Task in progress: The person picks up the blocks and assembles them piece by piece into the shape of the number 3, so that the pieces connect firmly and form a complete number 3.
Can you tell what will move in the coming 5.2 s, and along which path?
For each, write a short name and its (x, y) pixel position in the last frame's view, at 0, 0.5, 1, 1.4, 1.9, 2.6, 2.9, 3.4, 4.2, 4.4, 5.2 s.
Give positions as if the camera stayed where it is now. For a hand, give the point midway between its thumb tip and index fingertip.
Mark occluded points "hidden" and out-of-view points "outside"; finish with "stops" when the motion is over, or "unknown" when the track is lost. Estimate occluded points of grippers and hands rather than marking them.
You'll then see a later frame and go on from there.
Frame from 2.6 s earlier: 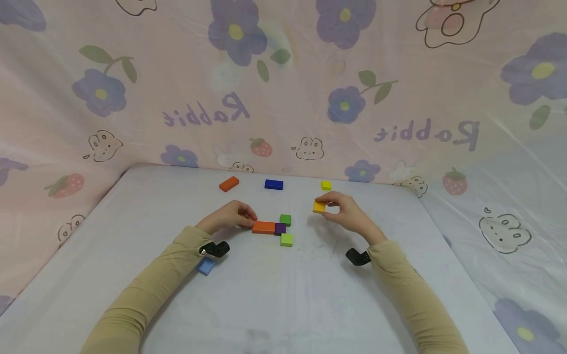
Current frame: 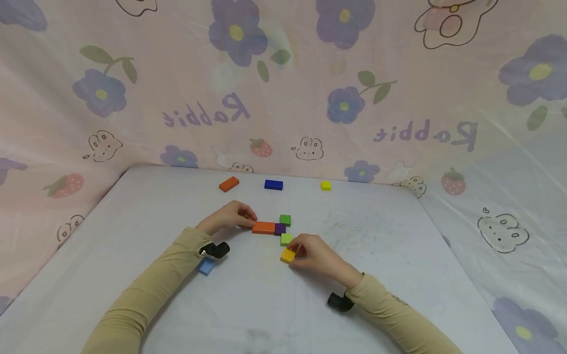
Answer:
right hand: (290, 259) (291, 257) (289, 257) (293, 256) (294, 255) (294, 254) (293, 255) (292, 254) (292, 254) (292, 252) (290, 198)

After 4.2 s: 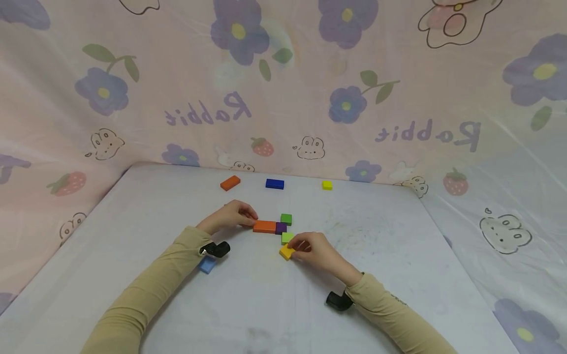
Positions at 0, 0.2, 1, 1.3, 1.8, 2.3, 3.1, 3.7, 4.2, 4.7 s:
right hand: (293, 253) (293, 251) (291, 198) (290, 189) (287, 187) (285, 186) (282, 186) (283, 186) stops

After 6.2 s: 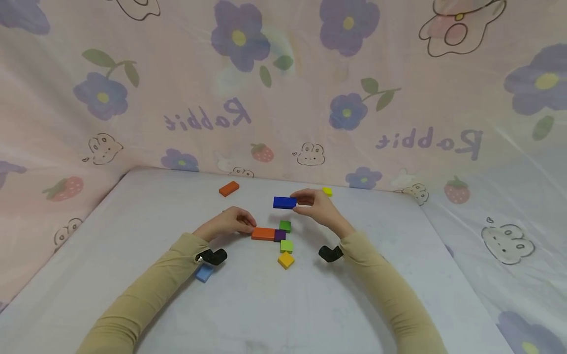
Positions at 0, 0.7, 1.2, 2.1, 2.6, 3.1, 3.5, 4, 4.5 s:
dark blue rectangular block: (284, 203) (277, 228) (265, 251) (262, 262) (261, 263) (262, 265) (265, 267) stops
right hand: (294, 204) (286, 229) (276, 252) (272, 262) (269, 265) (268, 267) (271, 270) stops

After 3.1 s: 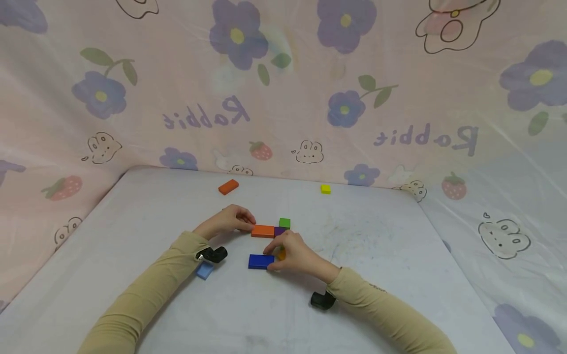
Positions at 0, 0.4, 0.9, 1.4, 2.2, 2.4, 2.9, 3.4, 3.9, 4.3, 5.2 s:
left hand: (255, 227) (255, 227) (255, 227) (255, 227) (255, 227) (255, 227) (255, 227) (255, 227) (256, 226) (256, 226) (215, 240)

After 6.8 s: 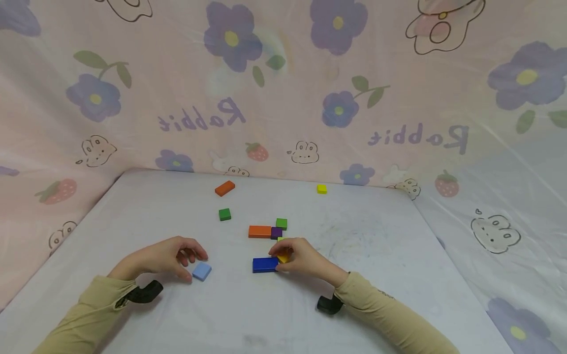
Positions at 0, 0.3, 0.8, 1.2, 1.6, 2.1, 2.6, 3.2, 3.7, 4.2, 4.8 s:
light blue square block: (202, 270) (202, 271) (202, 271) (206, 265) (219, 260) (234, 261) (243, 263) stops
left hand: (199, 271) (199, 272) (200, 273) (204, 267) (218, 262) (233, 263) (243, 264) (244, 265) (245, 266) (245, 266) (243, 257)

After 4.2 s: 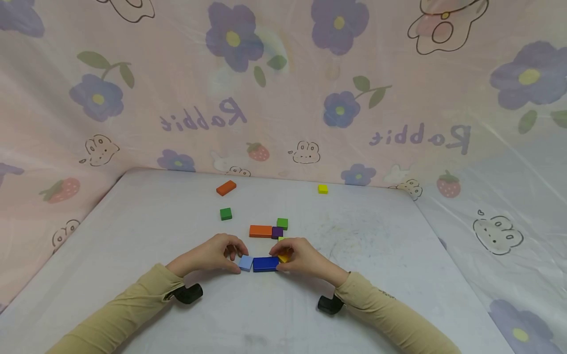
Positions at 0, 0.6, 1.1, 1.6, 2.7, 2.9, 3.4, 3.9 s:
right hand: (276, 264) (275, 264) (275, 264) (275, 263) (325, 171) (330, 174) (335, 187) (332, 188)

